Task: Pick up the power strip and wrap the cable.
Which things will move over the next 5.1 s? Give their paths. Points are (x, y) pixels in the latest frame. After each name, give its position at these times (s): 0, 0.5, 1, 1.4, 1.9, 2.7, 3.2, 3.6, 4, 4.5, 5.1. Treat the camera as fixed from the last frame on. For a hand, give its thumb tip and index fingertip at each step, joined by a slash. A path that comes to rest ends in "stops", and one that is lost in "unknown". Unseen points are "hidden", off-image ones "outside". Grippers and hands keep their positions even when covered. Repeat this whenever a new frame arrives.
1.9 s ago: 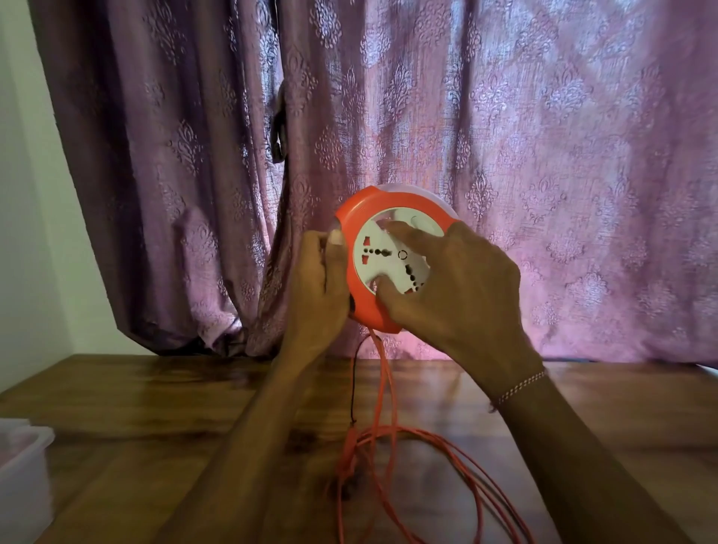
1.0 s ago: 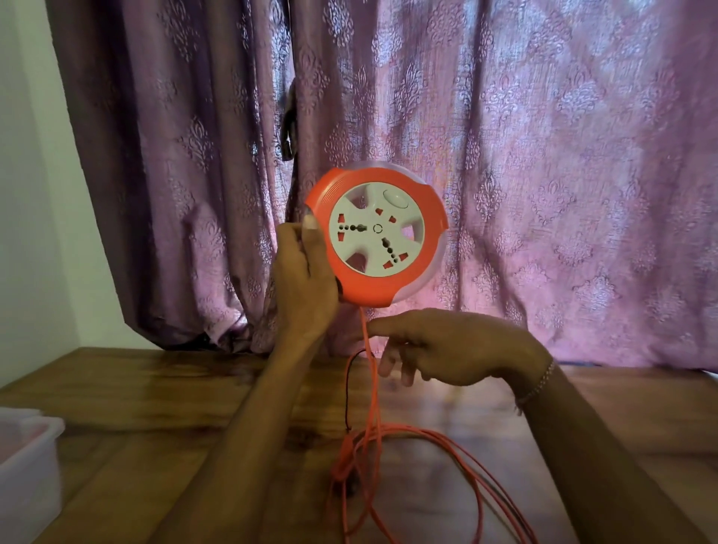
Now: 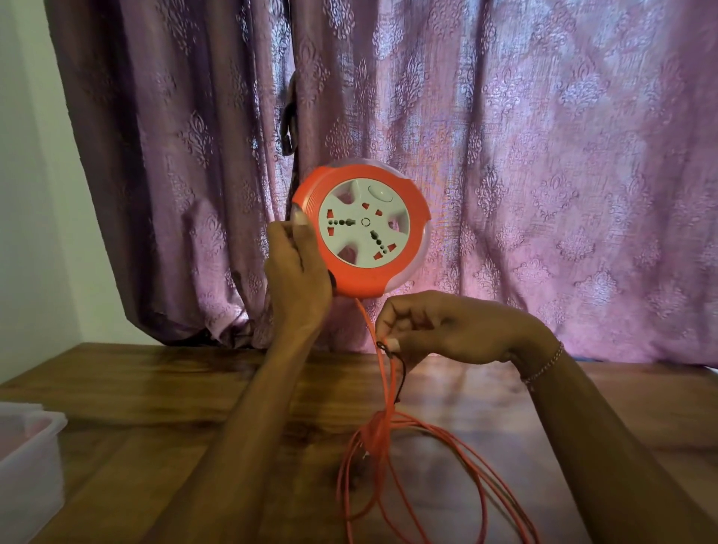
orange and white round power strip reel with cable: (365, 225) (367, 228) (369, 229) (373, 225) (371, 218) (394, 242) (407, 250) stops
left hand: (298, 215)/(307, 236) (303, 217)/(309, 237) (309, 217)/(313, 237) (320, 216)/(315, 241) (317, 214)/(315, 236) (332, 219)/(336, 245) (342, 222)/(350, 242) stops
right hand: (386, 343)/(384, 345) (385, 315)/(372, 316) (367, 325)/(358, 316) (364, 322)/(353, 320) (383, 321)/(386, 303) (433, 265)/(383, 260) (422, 274)/(372, 240) (381, 248)/(409, 211) (427, 291)/(372, 262) (381, 263)/(402, 206) (426, 292)/(372, 264)

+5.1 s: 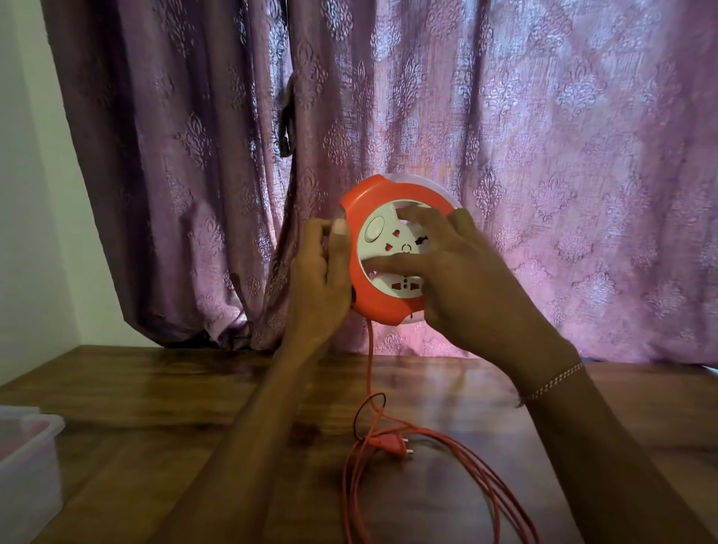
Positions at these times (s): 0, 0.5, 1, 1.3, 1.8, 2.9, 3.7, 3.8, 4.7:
right hand: (425, 294)/(370, 266) (384, 263)/(396, 206) (435, 273)/(382, 247) (416, 278)/(376, 239) (416, 245)/(400, 226) (387, 245)/(406, 224) (389, 273)/(390, 211) (376, 252)/(410, 201) (398, 277)/(384, 219)

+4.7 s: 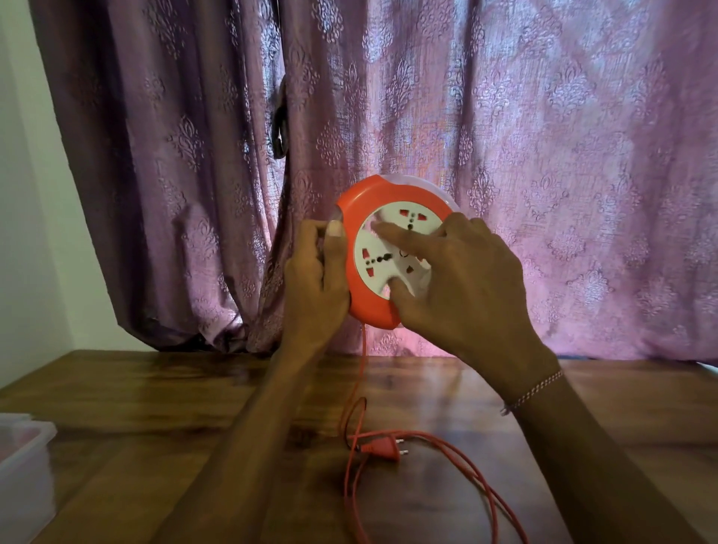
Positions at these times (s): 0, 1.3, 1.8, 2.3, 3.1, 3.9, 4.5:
right hand: (392, 277)/(378, 219) (370, 269)/(402, 215) (419, 278)/(375, 265) (392, 276)/(378, 218) (413, 278)/(367, 251) (424, 271)/(371, 254) (382, 255)/(394, 204)

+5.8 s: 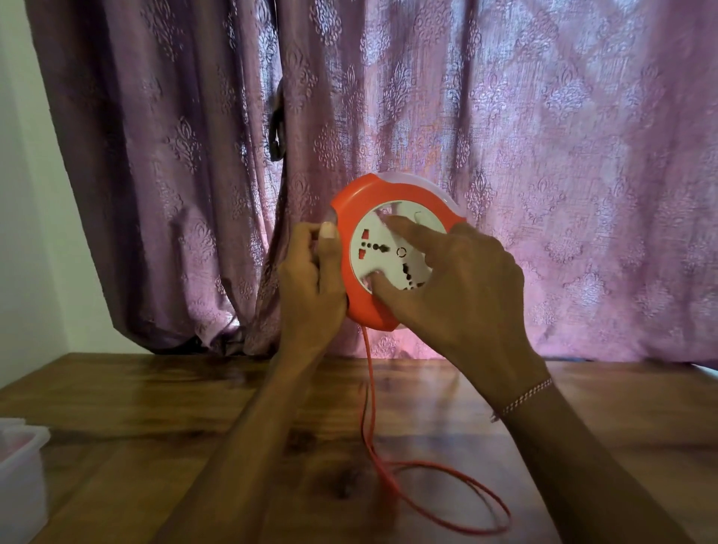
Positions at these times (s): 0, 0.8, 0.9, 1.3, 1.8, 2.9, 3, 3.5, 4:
orange and white round power strip reel with cable: (399, 251) (395, 251) (399, 255) (403, 253) (398, 253) (363, 230) (361, 228) (354, 224) (357, 224)
left hand: (330, 226)/(335, 247) (324, 225)/(331, 246) (329, 227)/(336, 248) (333, 226)/(337, 250) (329, 226)/(336, 252) (291, 216)/(302, 242) (289, 214)/(303, 240) (278, 211)/(293, 238) (283, 211)/(297, 241)
right hand: (370, 269)/(387, 205) (410, 290)/(363, 259) (410, 284)/(365, 255) (367, 254)/(402, 214) (421, 275)/(366, 255) (375, 397)/(361, 375) (370, 388)/(356, 377) (387, 364)/(385, 364) (353, 348)/(355, 335)

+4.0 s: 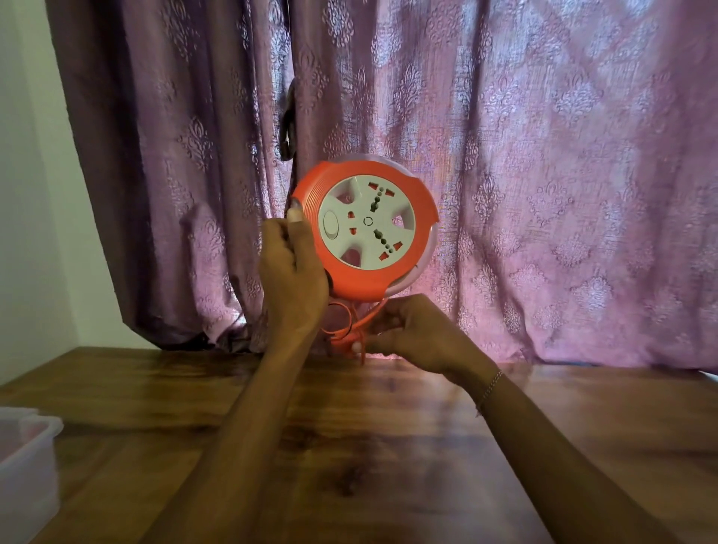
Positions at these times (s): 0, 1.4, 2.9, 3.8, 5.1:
orange and white round power strip reel with cable: (367, 224) (382, 237) (404, 251) (406, 254) (407, 257)
left hand: (294, 210)/(308, 240) (311, 217)/(320, 244) (335, 222)/(343, 247) (338, 222)/(346, 247) (339, 226)/(348, 251)
right hand: (360, 348)/(362, 335) (414, 279)/(404, 274) (412, 298)/(379, 272) (388, 255)/(409, 218) (402, 262)/(397, 245)

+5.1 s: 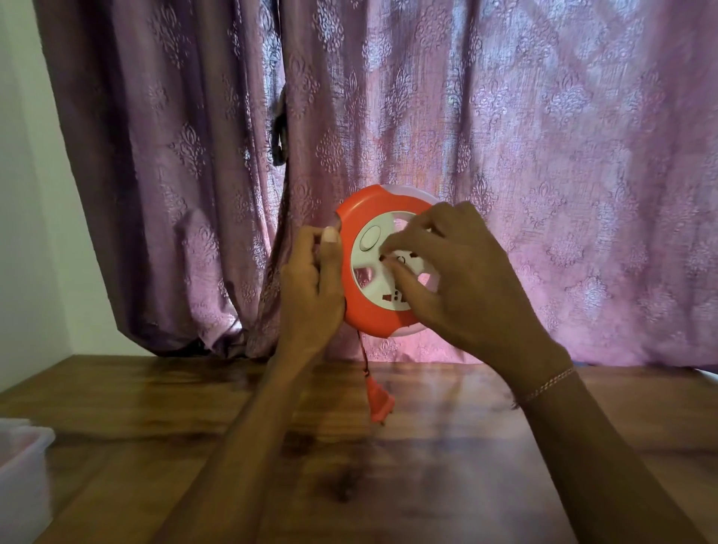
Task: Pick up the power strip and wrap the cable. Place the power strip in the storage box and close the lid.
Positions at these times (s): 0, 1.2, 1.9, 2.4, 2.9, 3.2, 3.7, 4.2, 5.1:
orange and white round power strip reel with cable: (398, 260) (402, 267) (387, 252) (391, 249) (299, 273) (160, 324) outside outside (430, 308)
clear plastic storage box: (21, 480) (21, 480) (21, 480) (21, 480) (21, 480) (21, 480) outside (40, 524) (409, 432)
left hand: (329, 230)/(339, 255) (335, 229)/(342, 253) (315, 230)/(324, 253) (298, 223)/(319, 249) (149, 246)/(185, 290) (14, 394)/outside outside outside (395, 462)/(338, 471)
right hand: (393, 265)/(388, 248) (368, 284)/(393, 227) (417, 232)/(438, 208) (404, 258)/(404, 243) (308, 288)/(317, 271) (163, 340)/(200, 306) outside outside/(48, 363) (446, 299)/(443, 294)

